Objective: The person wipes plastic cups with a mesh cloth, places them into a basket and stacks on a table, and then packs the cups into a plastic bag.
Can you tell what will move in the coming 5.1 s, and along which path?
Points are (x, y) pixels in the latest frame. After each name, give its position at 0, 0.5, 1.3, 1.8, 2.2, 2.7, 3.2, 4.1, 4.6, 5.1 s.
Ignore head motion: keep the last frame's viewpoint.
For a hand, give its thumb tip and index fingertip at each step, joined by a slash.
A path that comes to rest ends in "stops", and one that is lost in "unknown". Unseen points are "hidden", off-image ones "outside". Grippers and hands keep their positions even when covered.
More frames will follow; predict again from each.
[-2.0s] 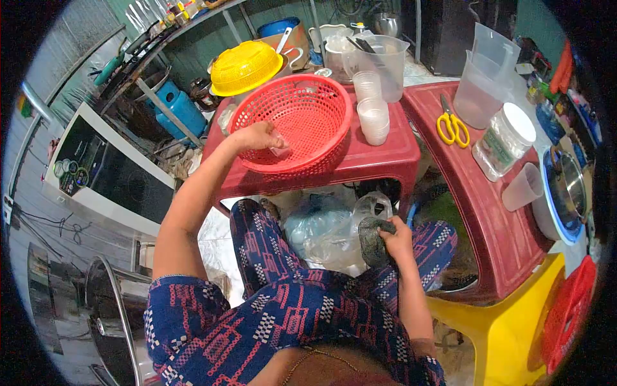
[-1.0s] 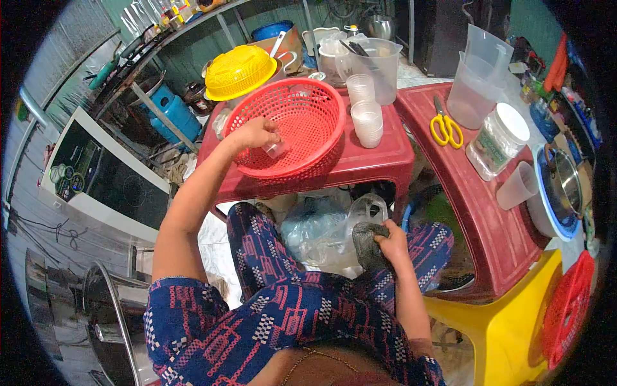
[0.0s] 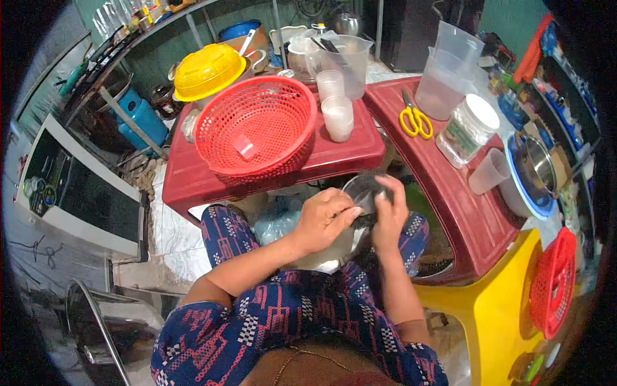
small clear plastic cup: (358, 195) (343, 184) (337, 212) (338, 220) (340, 216) (343, 212) (336, 218) (335, 86) hidden hidden
dark mesh cloth: (366, 201) (356, 206) (357, 212) (348, 218) (333, 249) (332, 251) (349, 219) (360, 226) stops
left hand: (357, 215)/(354, 208) (343, 203)/(339, 198) (346, 227)/(340, 197) (336, 200)/(342, 217) (344, 212)/(336, 205) (345, 220)/(340, 207) (337, 200)/(336, 211) (327, 89)/(325, 85) (327, 99)/(320, 95) (277, 115)/(278, 93)
right hand: (379, 196)/(377, 181) (379, 193)/(364, 185) (354, 214)/(353, 198) (347, 221)/(348, 204) (334, 222)/(338, 209) (339, 215)/(334, 213) (346, 213)/(350, 204) (365, 207)/(366, 199) (365, 211)/(366, 205) (364, 214)/(366, 208)

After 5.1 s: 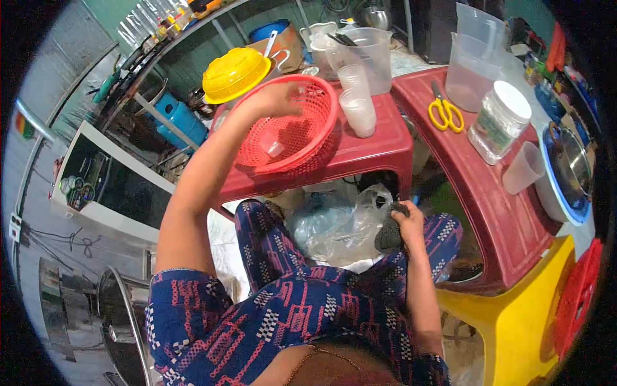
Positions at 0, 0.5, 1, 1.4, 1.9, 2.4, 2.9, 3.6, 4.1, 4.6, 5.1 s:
small clear plastic cup: (273, 147) (272, 131) (343, 208) (355, 219) (356, 216) (351, 208) (363, 216) (365, 209) (362, 210) (385, 148) (354, 88)
dark mesh cloth: (389, 230) (387, 225) (367, 213) (372, 214) (363, 234) (368, 238) (372, 224) (378, 220) (371, 211) (361, 249) (371, 241)
left hand: (299, 113)/(300, 91) (275, 137)/(265, 109) (346, 223)/(348, 197) (355, 203)/(362, 211) (358, 199)/(362, 208) (348, 194)/(357, 201) (358, 204)/(359, 208) (357, 200)/(366, 199) (364, 212)/(361, 220) (376, 166)/(368, 164) (356, 101)/(346, 96)
right hand: (393, 213)/(395, 206) (392, 208)/(397, 201) (383, 223)/(382, 202) (366, 213)/(380, 197) (355, 221)/(370, 200) (365, 224)/(367, 206) (377, 211)/(373, 201) (391, 209)/(386, 199) (383, 199)/(381, 188) (362, 222)/(357, 225) (372, 219)/(370, 222)

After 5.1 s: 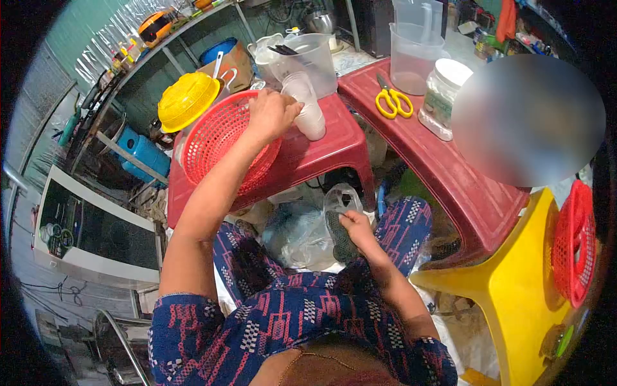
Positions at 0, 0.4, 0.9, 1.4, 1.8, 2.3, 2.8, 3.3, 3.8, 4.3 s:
dark mesh cloth: (342, 238) (359, 226) (401, 216) (389, 222) (434, 204) (483, 190) (489, 191) stops
clear plastic bag: (315, 234) (315, 234) (315, 234) (324, 231) (335, 233) (319, 228) (296, 223) (253, 219) (213, 221) (195, 216)
stack of plastic cups: (309, 118) (309, 118) (309, 118) (309, 118) (309, 118) (309, 118) (309, 118) (309, 118) (307, 114) (310, 185)
left hand: (300, 107)/(291, 104) (303, 117)/(291, 114) (320, 225)/(321, 210) (305, 258)/(306, 254) (312, 253)/(307, 250) (294, 251)/(302, 231) (280, 252)/(294, 233) (241, 251)/(239, 242) (247, 237)/(249, 214) (234, 251)/(226, 203)
right hand: (339, 217)/(338, 220) (370, 202)/(368, 205) (414, 200)/(411, 197) (399, 204)/(396, 203) (448, 186)/(450, 182) (490, 202)/(490, 177) (327, 237)/(327, 231) (335, 218)/(324, 194) (293, 132)/(302, 93) (291, 210)/(313, 158)

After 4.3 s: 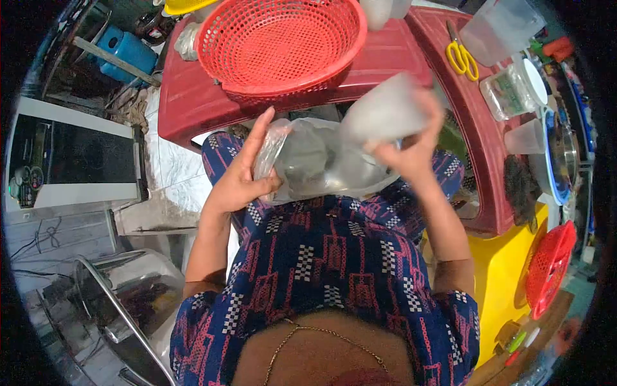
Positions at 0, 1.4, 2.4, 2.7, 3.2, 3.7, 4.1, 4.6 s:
clear plastic bag: (318, 162) (288, 166) (288, 158) (291, 163) (274, 172) (309, 187) (339, 181) (329, 164)
stack of plastic cups: (377, 12) outside (311, 161) (312, 129) hidden hidden hidden hidden
left hand: (278, 184)/(270, 113) (250, 209)/(243, 116) (261, 207)/(253, 96) (241, 215)/(245, 90) (214, 225)/(218, 96) (241, 264)/(250, 118) (251, 272)/(256, 123) (262, 209)/(238, 105)
right hand: (368, 143)/(417, 93) (363, 10)/outside (303, 189)/(317, 136) (295, 163)/(289, 128) unknown

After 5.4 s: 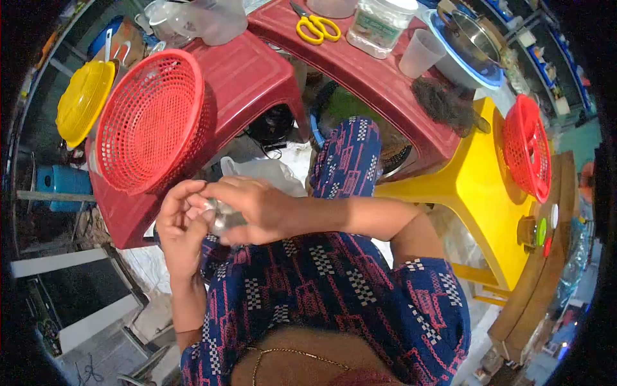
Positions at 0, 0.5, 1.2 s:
clear plastic bag: (249, 188) (237, 185) (245, 207)
left hand: (207, 220)/(195, 182) (235, 213)/(228, 195) (254, 223)/(252, 212)
right hand: (230, 225)/(210, 196) (235, 213)/(217, 203) (252, 198)/(252, 194)

